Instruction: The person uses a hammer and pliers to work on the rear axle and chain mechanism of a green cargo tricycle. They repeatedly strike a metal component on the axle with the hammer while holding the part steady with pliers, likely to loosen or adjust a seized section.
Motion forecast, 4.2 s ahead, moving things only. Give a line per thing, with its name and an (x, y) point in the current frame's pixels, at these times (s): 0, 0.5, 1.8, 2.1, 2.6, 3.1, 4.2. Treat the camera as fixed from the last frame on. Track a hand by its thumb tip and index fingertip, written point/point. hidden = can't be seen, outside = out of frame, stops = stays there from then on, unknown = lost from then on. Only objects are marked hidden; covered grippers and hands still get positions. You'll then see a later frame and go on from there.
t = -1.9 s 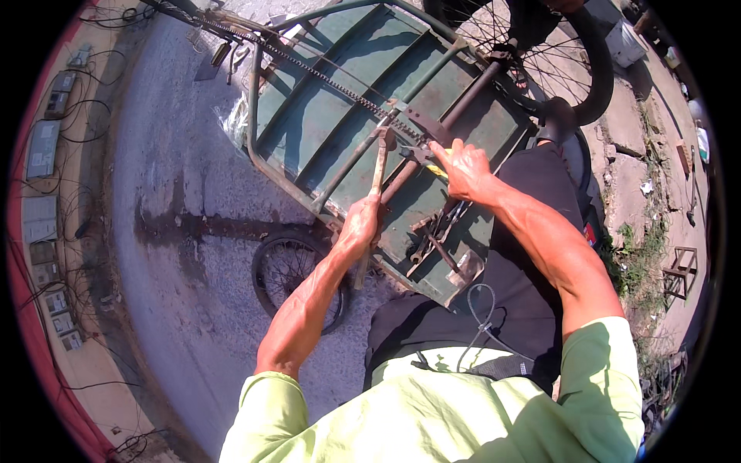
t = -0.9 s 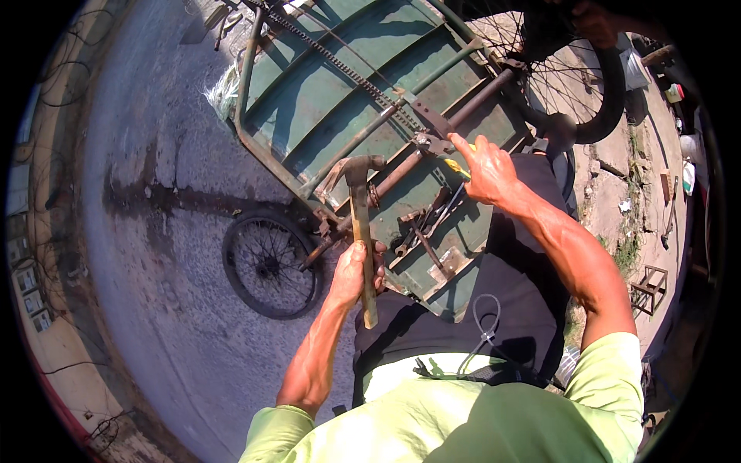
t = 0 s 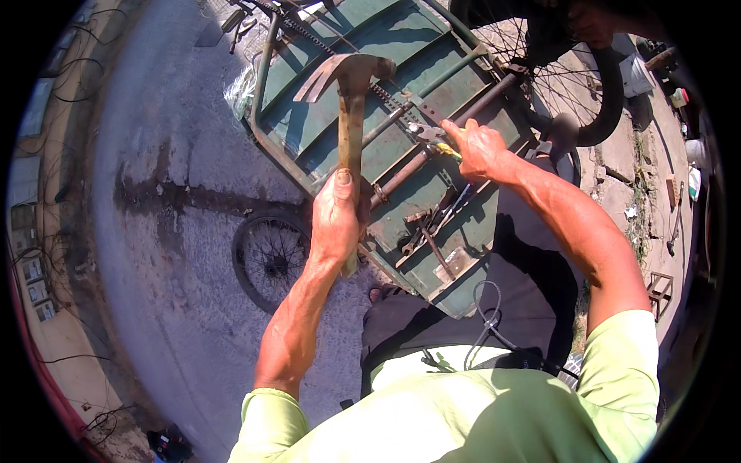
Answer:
claw hammer with wooden handle: (350, 145) (375, 136) (295, 197) (279, 191) (246, 128) (243, 119) (380, 219)
pliers with yellow-green handles: (442, 145) (439, 142) (427, 131) (422, 128) (420, 122) (411, 120) (479, 137)
metal punch rod: hidden hidden hidden hidden hidden (391, 115) (429, 119)
left hand: (338, 170)/(364, 193) (366, 164)/(378, 193) (335, 225)/(364, 240) (336, 214)/(365, 228) (281, 145)/(322, 151) (262, 124)/(307, 130) (421, 246)/(408, 253)
right hand: (468, 158)/(448, 122) (464, 163)/(444, 124) (453, 140)/(432, 111) (448, 136)/(430, 107) (441, 138)/(434, 103) (431, 138)/(430, 106) (479, 167)/(483, 126)

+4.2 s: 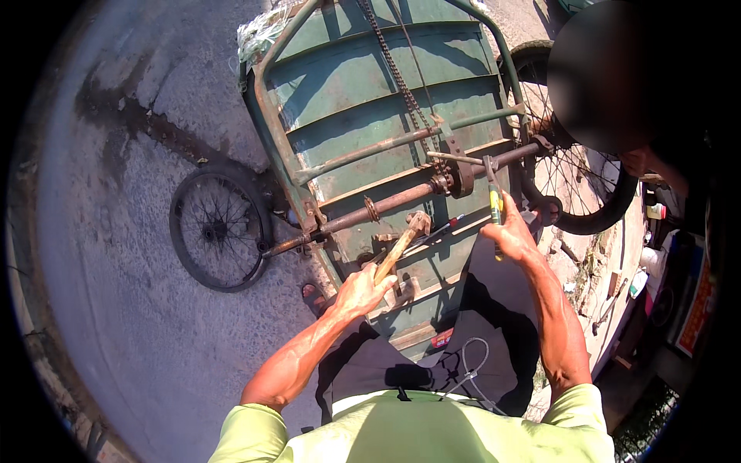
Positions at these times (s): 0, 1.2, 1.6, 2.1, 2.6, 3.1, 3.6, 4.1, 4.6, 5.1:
claw hammer with wooden handle: (390, 259) (415, 224) (415, 224) (415, 224) (415, 224) (415, 224) (415, 224) (415, 224) (395, 239) (403, 247)
pliers with yellow-green handles: (494, 199) (485, 236) (491, 231) (489, 227) (485, 225) (486, 222) (490, 223) (484, 224) (471, 229) (460, 230)
metal punch rod: (455, 157) (456, 179) (461, 174) (454, 173) (450, 178) (451, 178) (460, 191) (461, 190) (453, 193) (446, 195)
left hand: (394, 278)/(375, 277) (418, 208)/(406, 203) (415, 206)/(410, 200) (412, 202)/(410, 195) (409, 197)/(409, 191) (413, 200)/(414, 195) (415, 202)/(409, 196) (418, 200)/(414, 186) (384, 260)/(376, 248) (379, 264)/(370, 253)
right hand: (484, 228)/(500, 188) (470, 261)/(479, 222) (476, 256)/(485, 215) (473, 255)/(484, 213) (471, 252)/(488, 209) (474, 248)/(488, 206) (482, 246)/(497, 205) (473, 246)/(492, 208) (464, 246)/(484, 210) (453, 247)/(476, 211)

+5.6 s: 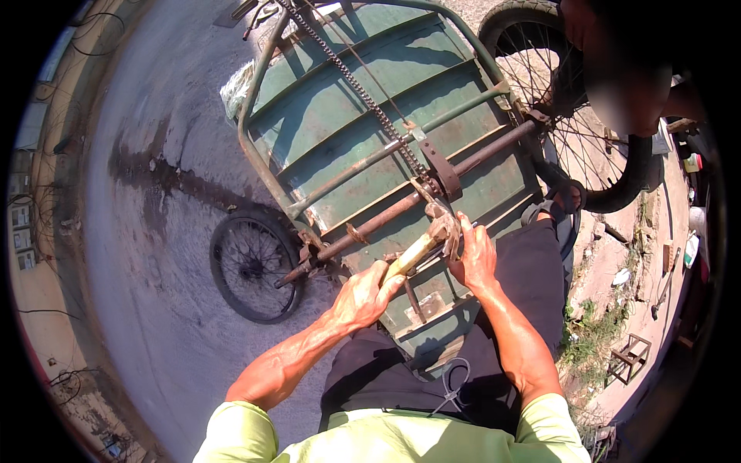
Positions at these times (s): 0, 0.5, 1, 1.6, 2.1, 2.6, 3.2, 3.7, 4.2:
claw hammer with wooden handle: (405, 262) (404, 293) (408, 303) (378, 262) (355, 245) (316, 230) (324, 231) (309, 217) (282, 199)
pliers with yellow-green handles: (446, 227) (458, 227) (457, 234) (459, 237) (446, 217) (441, 202) (432, 189) (434, 182) (425, 176)
metal punch rod: (425, 194) (435, 198) (434, 200) (430, 194) (418, 177) (417, 174) (412, 168) (412, 161) (404, 159)
left hand: (401, 282)/(387, 278) (404, 312)/(392, 308) (410, 324)/(400, 306) (400, 278)/(391, 282) (376, 254)/(376, 265) (351, 237)/(368, 248) (361, 215)/(376, 242) (348, 201)/(365, 227) (336, 195)/(361, 217)
right hand: (449, 254)/(460, 211) (454, 252)/(470, 211) (463, 261)/(470, 218) (462, 263)/(469, 208) (458, 236)/(453, 182) (462, 226)/(452, 173) (457, 221)/(446, 172) (457, 207)/(450, 167) (452, 200)/(445, 167)

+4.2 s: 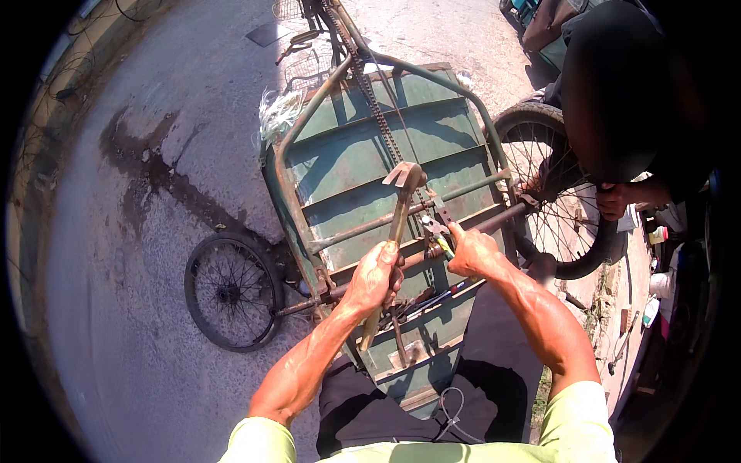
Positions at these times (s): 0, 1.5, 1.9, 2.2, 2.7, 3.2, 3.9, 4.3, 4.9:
claw hammer with wooden handle: (395, 235) (334, 361) (335, 365) (340, 366) (333, 371) (359, 354) (442, 344) (445, 336) (408, 280)
pliers with yellow-green handles: (441, 238) (485, 277) (568, 258) (535, 277) (476, 282) (466, 291) (459, 289) (462, 284) (451, 261)
metal punch rod: (426, 221) (459, 240) (554, 228) (512, 240) (445, 251) (444, 257) (437, 256) (441, 250) hidden
left hand: (391, 241)/(398, 263) (335, 362)/(339, 374) (335, 369)/(336, 380) (341, 368)/(342, 381) (336, 373)/(338, 384) (361, 361)/(355, 372) (436, 364)/(417, 352) (437, 355)/(423, 346) (404, 292)/(396, 304)
right hand: (462, 260)/(457, 233) (476, 299)/(497, 260) (553, 276)/(577, 248) (523, 299)/(542, 262) (477, 308)/(484, 264) (466, 310)/(475, 267) (462, 307)/(467, 265) (466, 297)/(470, 261) (467, 279)/(458, 236)

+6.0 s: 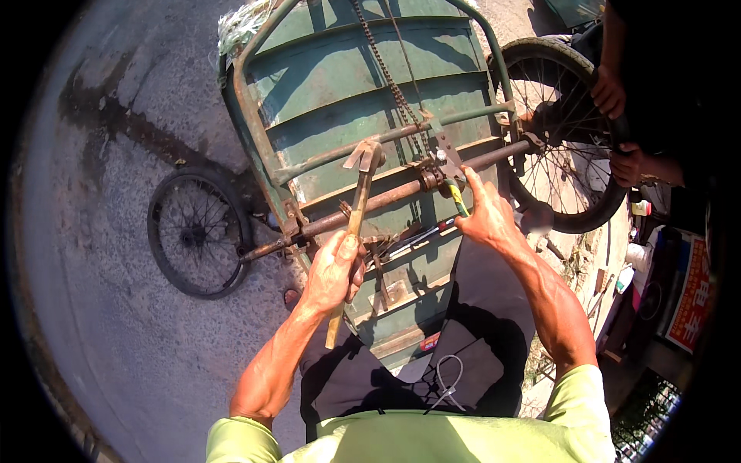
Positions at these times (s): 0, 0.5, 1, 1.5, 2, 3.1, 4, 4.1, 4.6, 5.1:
claw hammer with wooden handle: (355, 220) (329, 300) (322, 310) (382, 296) (442, 278) (396, 201) (395, 216) (399, 216) (411, 220) (397, 218)
pliers with yellow-green handles: (455, 189) (468, 202) (465, 204) (457, 214) (457, 219) (443, 183) (444, 192) (444, 195) (449, 200) (444, 192)
metal punch rod: (433, 161) (437, 170) (438, 173) (441, 178) (438, 183) (426, 155) hidden hidden hidden hidden
left hand: (351, 233)/(362, 250) (328, 308)/(335, 321) (322, 319)/(327, 330) (380, 325)/(367, 316) (438, 295)/(419, 287) (392, 215)/(394, 241) (398, 221)/(392, 248) (401, 222)/(392, 248) (407, 237)/(399, 255) (396, 229)/(394, 249)
right hand: (459, 221)/(467, 166) (464, 233)/(480, 183) (468, 237)/(479, 183) (458, 238)/(469, 190) (452, 240)/(466, 196) (460, 214)/(455, 160) (456, 221)/(455, 164) (454, 224)/(453, 167) (456, 224)/(459, 169) (454, 220)/(454, 165)

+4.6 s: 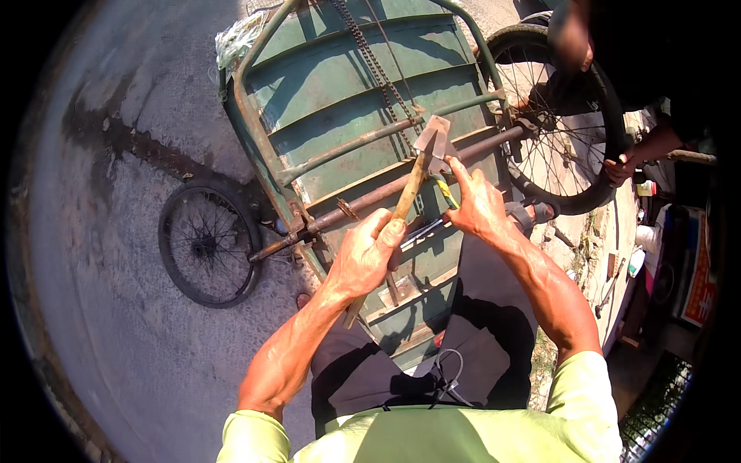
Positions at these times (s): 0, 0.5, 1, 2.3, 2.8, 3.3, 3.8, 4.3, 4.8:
claw hammer with wooden handle: (404, 204) (391, 204) (387, 200) (383, 184) (392, 208) (394, 222) (376, 235) (415, 235) (417, 214)
pliers with yellow-green handles: (443, 186) (439, 180) (439, 180) (436, 176) (437, 182) (445, 189) (457, 207) (453, 211) (453, 197)
metal punch rod: hidden hidden hidden (414, 146) (421, 155) (429, 164) (436, 172) (425, 170) (429, 161)
left hand: (400, 219)/(397, 239) (390, 213)/(392, 235) (384, 199)/(389, 224) (381, 204)/(390, 223) (389, 213)/(391, 238) (392, 235)/(392, 253) (382, 251)/(376, 264) (421, 250)/(400, 253) (420, 229)/(404, 241)
right hand: (454, 210)/(450, 156) (451, 206)/(445, 152) (453, 204)/(446, 152) (449, 205)/(444, 151) (449, 209)/(445, 153) (450, 214)/(451, 157) (460, 231)/(465, 180) (454, 223)/(464, 186) (459, 213)/(458, 162)

